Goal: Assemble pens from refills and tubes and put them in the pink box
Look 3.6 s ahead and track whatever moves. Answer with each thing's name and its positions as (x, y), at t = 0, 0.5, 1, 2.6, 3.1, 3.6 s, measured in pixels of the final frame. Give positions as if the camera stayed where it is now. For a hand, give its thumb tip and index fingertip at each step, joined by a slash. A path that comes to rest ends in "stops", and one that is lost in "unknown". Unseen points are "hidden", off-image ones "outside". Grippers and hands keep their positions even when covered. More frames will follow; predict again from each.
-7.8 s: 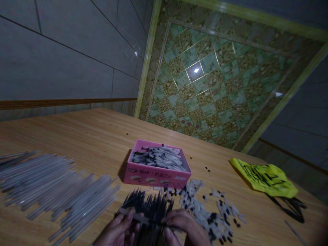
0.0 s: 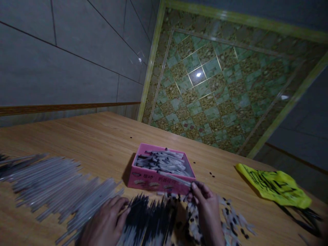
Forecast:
translucent pen tube: hidden hidden hidden (136, 218) (138, 221) (148, 231)
right hand: (192, 185)/(191, 184) (184, 167)/(184, 162) (168, 242)/(161, 237) (175, 228)/(170, 221) unknown

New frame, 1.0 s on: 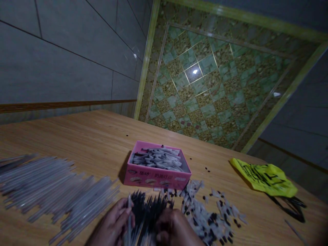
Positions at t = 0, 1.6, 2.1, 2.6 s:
translucent pen tube: hidden (132, 214) (134, 217) (144, 226)
right hand: (164, 235)/(157, 230) (171, 221)/(166, 215) unknown

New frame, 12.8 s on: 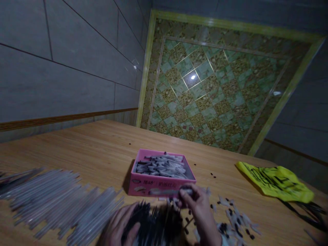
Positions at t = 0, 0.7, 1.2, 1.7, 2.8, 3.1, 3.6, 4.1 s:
translucent pen tube: hidden hidden hidden (130, 222) (141, 224) (142, 225) (146, 231) (143, 228)
black pen refill: hidden hidden hidden hidden (172, 213) (170, 217) (167, 226) hidden
left hand: (135, 223)/(137, 205) (113, 225)/(122, 217) unknown
right hand: (179, 190)/(180, 190) (177, 206)/(172, 201) (154, 215)/(149, 211) (156, 215)/(155, 215) (190, 210)/(186, 213) (186, 213)/(184, 219) (178, 222)/(174, 218) (203, 222)/(198, 223)

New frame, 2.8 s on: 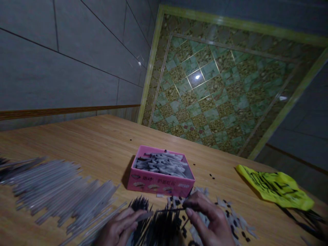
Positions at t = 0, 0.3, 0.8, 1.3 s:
translucent pen tube: (138, 218) (140, 220) (143, 226) (140, 222)
black pen refill: (171, 210) (169, 213) (165, 222) hidden
left hand: (137, 223)/(147, 213) (137, 225)/(148, 217) (139, 229)/(151, 220) (137, 227)/(144, 216)
right hand: (188, 209)/(185, 211) (184, 211)/(182, 216) (176, 220)/(172, 215) (200, 221)/(195, 221)

